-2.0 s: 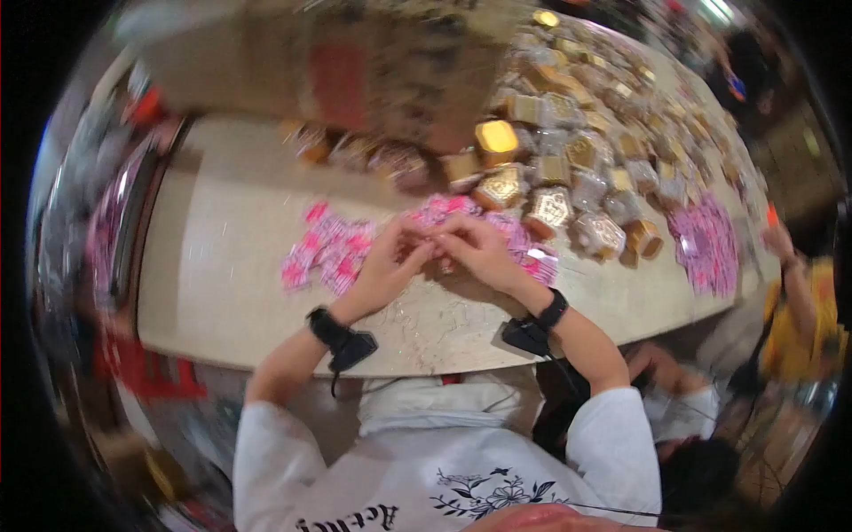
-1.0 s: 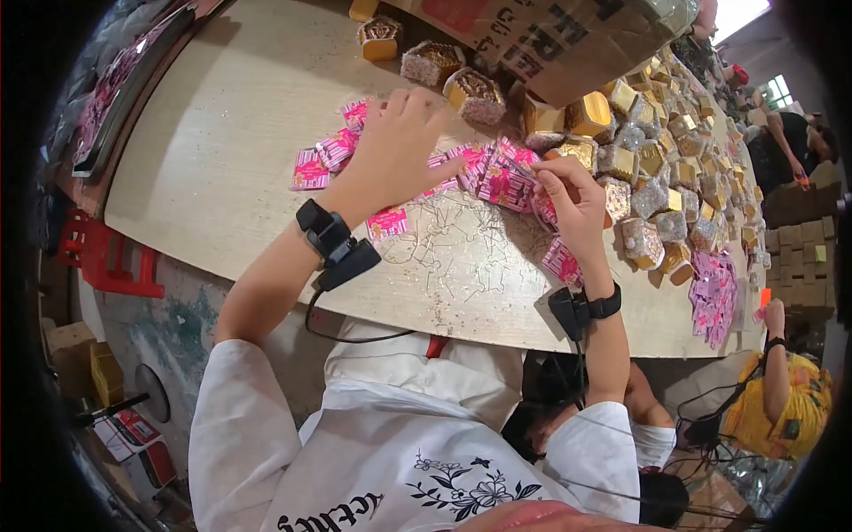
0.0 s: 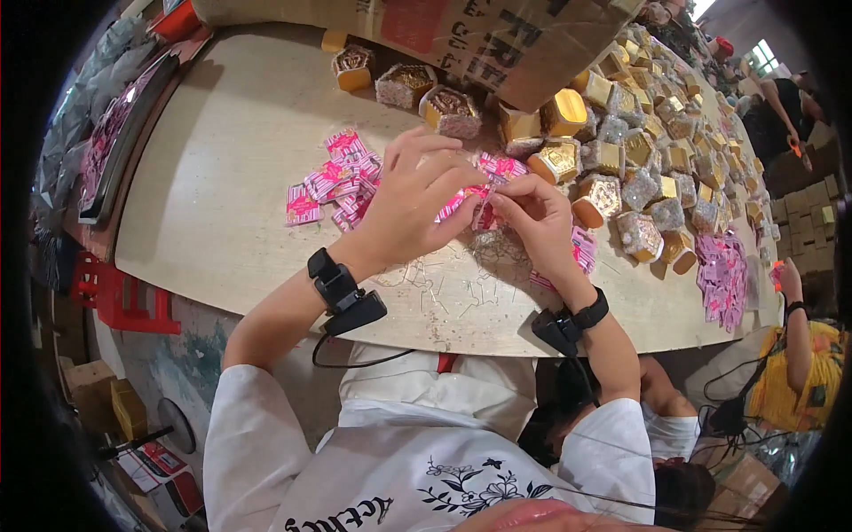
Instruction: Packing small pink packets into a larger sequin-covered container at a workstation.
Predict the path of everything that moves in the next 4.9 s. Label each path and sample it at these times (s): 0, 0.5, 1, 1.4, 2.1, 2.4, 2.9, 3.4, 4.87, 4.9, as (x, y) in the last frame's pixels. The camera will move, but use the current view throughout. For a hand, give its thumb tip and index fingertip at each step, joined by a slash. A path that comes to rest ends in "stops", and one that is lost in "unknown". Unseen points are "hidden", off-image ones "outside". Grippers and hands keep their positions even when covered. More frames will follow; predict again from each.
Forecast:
pink packet: (457, 203) (479, 197) (498, 231) (513, 258) (520, 278) (525, 297) hidden hidden hidden hidden
gold sequin-covered house ornament: (564, 112) (564, 112) (564, 112) (564, 112) (564, 112) (564, 112) (564, 112) (564, 112) (502, 223) (498, 232)
left hand: (472, 202)/(481, 182) (476, 213)/(470, 207) (477, 213)/(481, 204) (472, 206)/(480, 198) (460, 206)/(472, 196) (460, 224)/(478, 221) (454, 214)/(462, 206) (454, 206)/(454, 200) (499, 248)/(510, 163) (497, 255)/(510, 174)
right hand: (494, 200)/(494, 194) (493, 207)/(480, 190) (491, 214)/(484, 187) (504, 201)/(497, 188) (494, 210)/(490, 200) (486, 235)/(478, 223) (478, 221)/(479, 219) (465, 223)/(475, 208) (567, 248)/(580, 237) (564, 258)/(577, 247)

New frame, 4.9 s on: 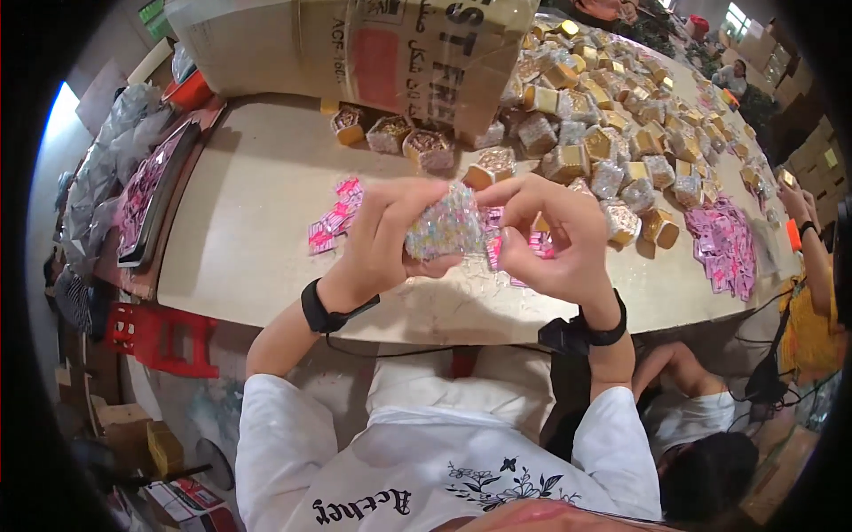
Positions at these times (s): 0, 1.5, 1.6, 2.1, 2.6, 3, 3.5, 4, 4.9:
gold sequin-covered house ornament: (445, 226) (427, 337) (430, 335) (478, 332) hidden hidden hidden hidden hidden
left hand: (460, 250)/(442, 182) (432, 356)/(421, 328) (434, 353)/(425, 328) (456, 370)/(454, 330) (431, 347)/(406, 291) (265, 506)/(419, 478) unknown
right hand: (503, 238)/(509, 226) (480, 389)/(476, 354) (467, 371)/(468, 330) (469, 365)/(445, 293) (747, 152)/(773, 140) (648, 357)/(624, 344) outside unknown

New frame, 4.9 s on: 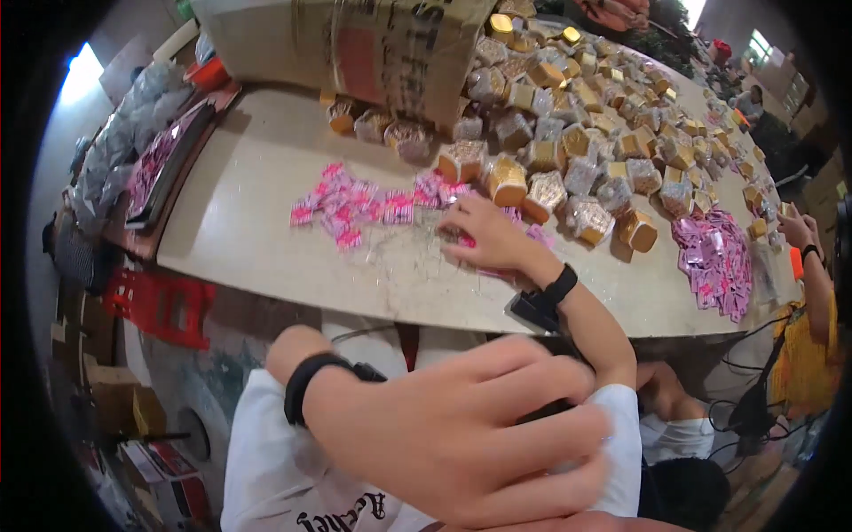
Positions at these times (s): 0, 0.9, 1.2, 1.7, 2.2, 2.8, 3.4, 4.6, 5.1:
pink packet: (349, 238) (349, 238) (349, 238) (349, 238) (349, 238) (349, 238) (341, 250) (408, 349) (403, 354)
left hand: (558, 474)/(576, 459) (501, 509)/(513, 529) (367, 343)/(393, 339) (305, 411)/(279, 414) (329, 261)/(316, 265) (342, 262)/(338, 233) (350, 283)/(337, 259) (391, 339)/(394, 334) (419, 356)/(431, 345)
right hand: (450, 252)/(448, 229) (450, 244)/(456, 226) (449, 247)/(450, 225) (453, 249)/(451, 220) (445, 239)/(447, 230) (469, 201)/(465, 189) (486, 217)/(478, 209) (414, 379)/(406, 378) (443, 347)/(462, 346)

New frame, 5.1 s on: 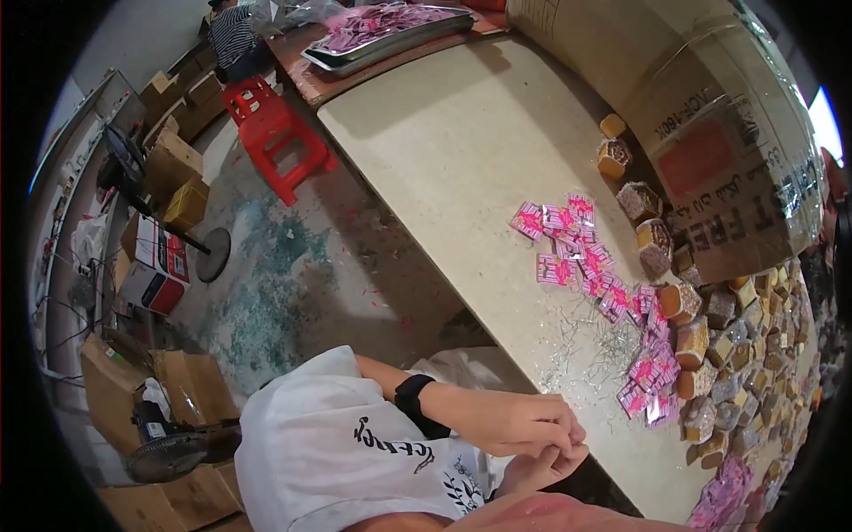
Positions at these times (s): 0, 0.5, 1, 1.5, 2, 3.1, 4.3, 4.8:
pink packet: (522, 426) (505, 416) (490, 407) (511, 411) (495, 442) hidden hidden (542, 494)
left hand: (548, 451)/(567, 452) (525, 424)/(545, 417) (481, 413)/(493, 400) (505, 416)/(506, 400) (464, 433)/(474, 433) (481, 421)/(514, 430) (531, 425)/(533, 419) (561, 434)/(553, 425)
right hand: (553, 443)/(559, 446) (535, 431)/(548, 437) (511, 428)/(518, 427) (510, 440)/(523, 450) (548, 453)/(543, 454) (482, 428)/(538, 385) (535, 439)/(550, 432) (551, 440)/(559, 430)

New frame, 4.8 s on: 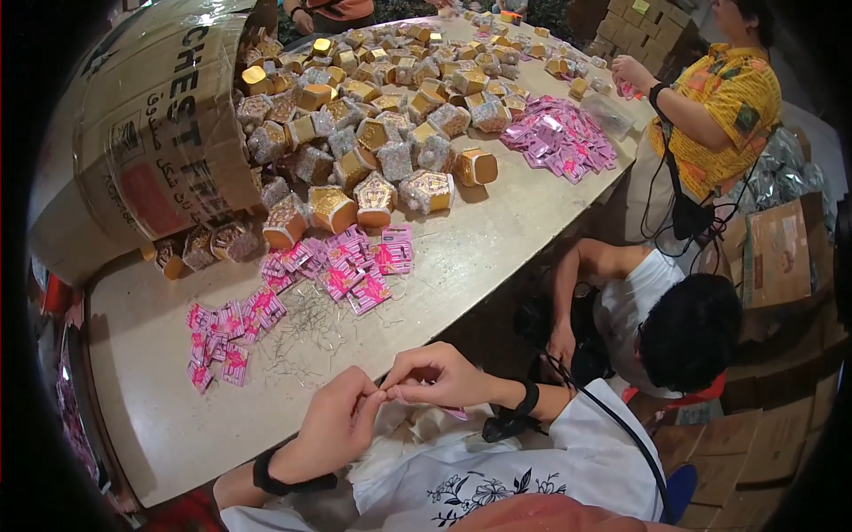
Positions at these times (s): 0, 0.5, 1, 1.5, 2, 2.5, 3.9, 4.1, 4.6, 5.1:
pink packet: (455, 412) (443, 393) (429, 370) (384, 355) (366, 406) hidden (439, 185) hidden hidden hidden
gold sequin-covered house ornament: (285, 222) (285, 222) (290, 210) (323, 352) (326, 400) (328, 404) (437, 119) hidden hidden hidden
left hand: (383, 393)/(375, 398) (388, 388)/(381, 405) (307, 227)/(280, 201) (331, 369)/(291, 319) (355, 405)/(301, 376) (351, 410)/(305, 383) (354, 383)/(294, 338) (347, 380)/(293, 336) (342, 378)/(311, 339) (337, 365)/(311, 347)
right hand: (396, 397)/(384, 389) (398, 392)/(393, 384) (437, 338)/(432, 332) (398, 343)/(390, 333) (367, 403)/(353, 394) (367, 405)/(352, 399) (433, 150)/(458, 107) (501, 43)/(550, 27) (402, 283)/(403, 272) (377, 353)/(362, 330)

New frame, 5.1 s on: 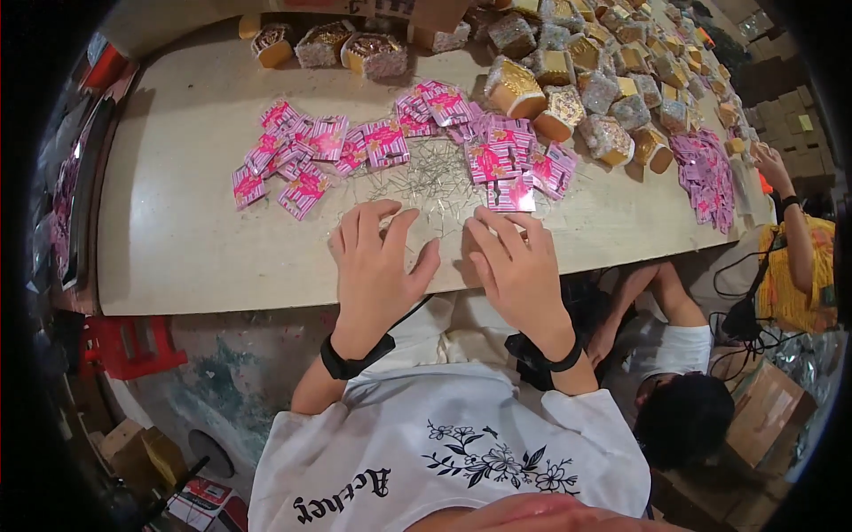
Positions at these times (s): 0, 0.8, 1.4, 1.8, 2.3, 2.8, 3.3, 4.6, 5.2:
pink packet: (302, 193) (302, 193) (325, 205) (384, 244) (419, 242) (417, 257) (417, 273) (441, 350) hidden
left hand: (427, 247)/(413, 214) (312, 225)/(286, 195) (359, 210)/(319, 179) (398, 244)/(395, 211) (421, 255)/(416, 242) (427, 263)/(426, 244) (426, 291)/(426, 261) (426, 324)/(419, 324) (416, 316)/(396, 319)
right hand: (476, 257)/(479, 227) (503, 284)/(497, 279) (472, 227)/(466, 220) (453, 207)/(445, 196) (452, 222)/(435, 209) (428, 237)/(419, 221) (438, 238)/(441, 220) (428, 315)/(436, 294) (426, 316)/(419, 311)

